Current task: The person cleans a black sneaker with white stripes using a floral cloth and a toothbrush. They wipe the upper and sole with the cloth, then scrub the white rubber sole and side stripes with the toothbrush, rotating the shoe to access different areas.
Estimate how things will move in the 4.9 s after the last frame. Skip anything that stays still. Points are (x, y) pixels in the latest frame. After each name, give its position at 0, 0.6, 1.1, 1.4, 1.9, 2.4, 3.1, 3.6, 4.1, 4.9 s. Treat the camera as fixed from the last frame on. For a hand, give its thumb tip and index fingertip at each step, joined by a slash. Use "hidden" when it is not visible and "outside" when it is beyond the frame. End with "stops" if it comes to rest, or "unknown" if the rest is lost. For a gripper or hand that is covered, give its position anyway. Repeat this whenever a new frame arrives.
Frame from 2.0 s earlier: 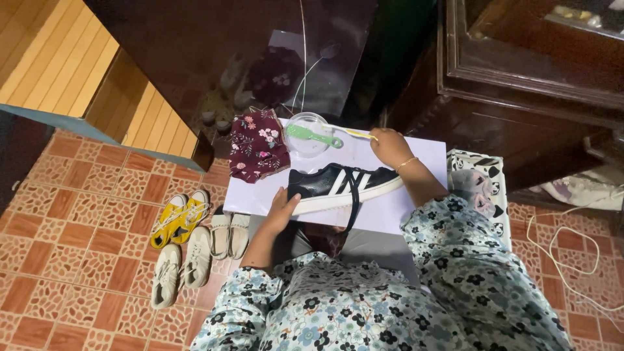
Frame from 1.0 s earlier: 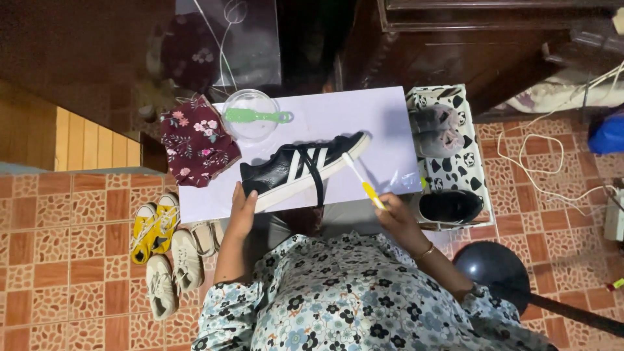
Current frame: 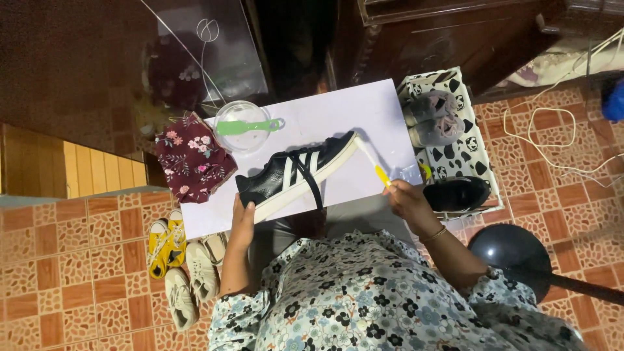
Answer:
yellow and white toothbrush: (376, 167) (369, 173) (374, 168) (377, 163) (379, 163) (351, 190) (339, 193) (333, 199) (316, 214) (315, 206)
left hand: (252, 202)/(241, 194) (255, 202)/(244, 193) (256, 201)/(244, 193) (256, 199)/(244, 191) (256, 199)/(244, 192) (253, 200)/(242, 193) (258, 208)/(252, 201) (260, 205)/(254, 197) stops
right hand: (391, 188)/(383, 194) (386, 189)/(381, 196) (389, 186)/(384, 195) (391, 180)/(386, 187) (393, 182)/(387, 192) (368, 206)/(365, 214) (356, 210)/(352, 217) (352, 212)/(349, 218) (338, 225)/(334, 234) (334, 222)/(330, 232)

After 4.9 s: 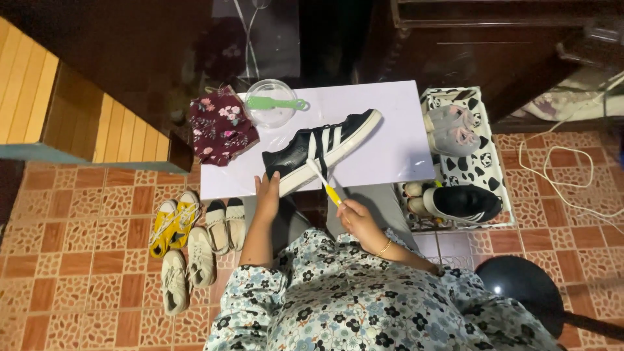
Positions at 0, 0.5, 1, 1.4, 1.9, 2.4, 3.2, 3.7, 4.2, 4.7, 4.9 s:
black sneaker with white stripes: (319, 149) (318, 148) (319, 150) (321, 147) (327, 145) (330, 139) stops
yellow and white toothbrush: (327, 186) (322, 195) (327, 193) (335, 185) (338, 183) (336, 182) (339, 181) (347, 180) (327, 185) (331, 169) (319, 181)
left hand: (277, 169)/(270, 169) (277, 170)/(269, 170) (285, 171)/(269, 172) (287, 163)/(270, 168) (297, 155)/(281, 157) (291, 154)/(282, 155) (288, 154)/(281, 154) stops
right hand: (343, 205)/(338, 214) (341, 217)/(332, 202) (343, 217)/(334, 201) (349, 209)/(342, 190) (353, 207)/(346, 187) (351, 207)/(343, 188) (354, 207)/(348, 187) (357, 207)/(353, 187) (341, 211)/(332, 189) (347, 193)/(337, 175) (335, 201)/(321, 186)

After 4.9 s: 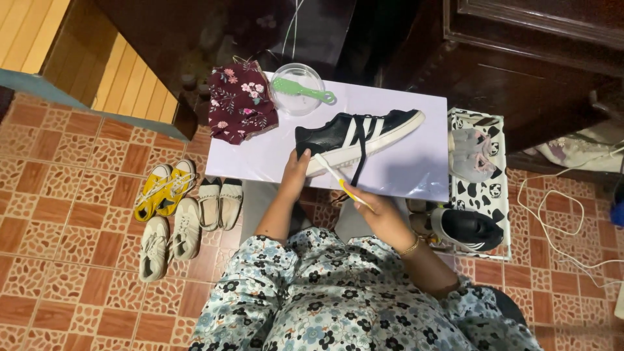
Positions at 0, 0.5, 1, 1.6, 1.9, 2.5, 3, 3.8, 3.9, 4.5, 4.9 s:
yellow and white toothbrush: (340, 179) (342, 172) (327, 185) (332, 181) (351, 173) (392, 161) (419, 147) (423, 135) (408, 141) (435, 136) (425, 136)
left hand: (309, 145)/(300, 144) (305, 145)/(303, 145) (308, 148)/(308, 143) (307, 147)/(308, 143) (307, 146)/(310, 143) (314, 160)/(303, 148) (316, 159)/(306, 147) (313, 156)/(304, 144) stops
right hand: (353, 204)/(341, 185) (360, 197)/(346, 175) (342, 204)/(325, 186) (354, 202)/(339, 184) (373, 197)/(362, 178) (401, 186)/(394, 166) (430, 170)/(424, 149) (429, 162)/(424, 141) (419, 163)/(411, 143) (438, 161)/(433, 142) (432, 162)/(427, 141)

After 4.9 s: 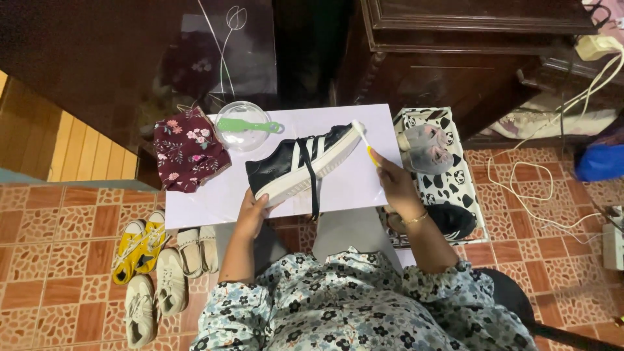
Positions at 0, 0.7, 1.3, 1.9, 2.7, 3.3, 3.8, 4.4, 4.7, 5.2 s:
yellow and white toothbrush: (369, 147) (329, 189) (304, 206) (298, 194) (282, 203) (302, 204) (323, 187) (351, 172) (361, 164) (361, 158)
left hand: (267, 189)/(260, 178) (269, 188)/(262, 176) (274, 191)/(265, 179) (280, 195)/(265, 178) (291, 199)/(266, 176) (288, 198)/(261, 178) stops
right hand: (380, 170)/(372, 151) (345, 217)/(333, 199) (326, 229)/(313, 213) (318, 216)/(305, 197) (301, 225)/(288, 208) (323, 226)/(306, 206) (343, 208)/(334, 191) (369, 195)/(360, 180) (376, 190)/(367, 173) (379, 184)/(366, 164)

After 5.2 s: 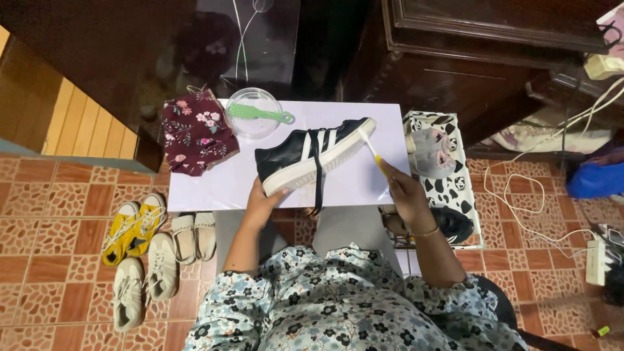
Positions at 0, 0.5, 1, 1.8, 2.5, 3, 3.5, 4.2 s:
black sneaker with white stripes: (313, 153) (313, 151) (312, 150) (314, 154) (312, 155) (313, 154) (327, 179) (309, 163)
yellow and white toothbrush: (375, 154) (381, 145) (371, 112) (375, 153) (372, 164) (375, 173) (399, 168) (360, 181)
left hand: (293, 190)/(266, 171) (287, 186)/(265, 171) (289, 182)/(267, 169) (287, 195)/(279, 160) (284, 192)/(278, 159) (283, 192)/(277, 161) (295, 207)/(288, 180) (254, 154)/(252, 143)
right hand: (391, 182)/(380, 161) (399, 169)/(389, 151) (382, 139)/(375, 118) (387, 177)/(384, 159) (381, 190)/(377, 169) (386, 197)/(382, 179) (402, 197)/(403, 178) (367, 207)/(365, 184)

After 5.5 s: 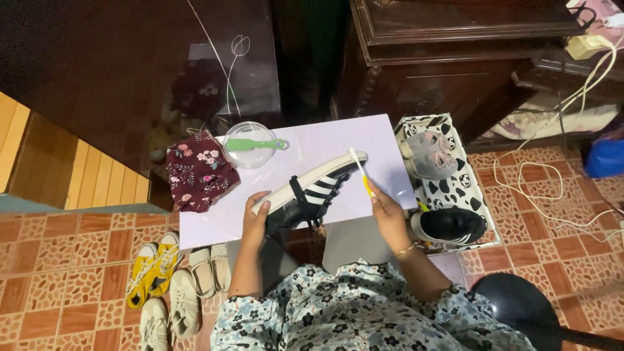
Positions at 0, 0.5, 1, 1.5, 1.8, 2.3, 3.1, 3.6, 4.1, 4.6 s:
yellow and white toothbrush: (364, 175) (348, 183) (362, 173) (353, 177) (364, 173) (350, 183) (376, 172) (374, 178) (335, 192) (345, 185)
right hand: (373, 197)/(368, 179) (359, 209)/(353, 188) (374, 198)/(367, 180) (364, 203)/(357, 182) (373, 197)/(368, 175) (362, 209)/(356, 187) (381, 194)/(381, 176) (382, 198)/(381, 181) (348, 218)/(340, 198) (356, 211)/(350, 189)

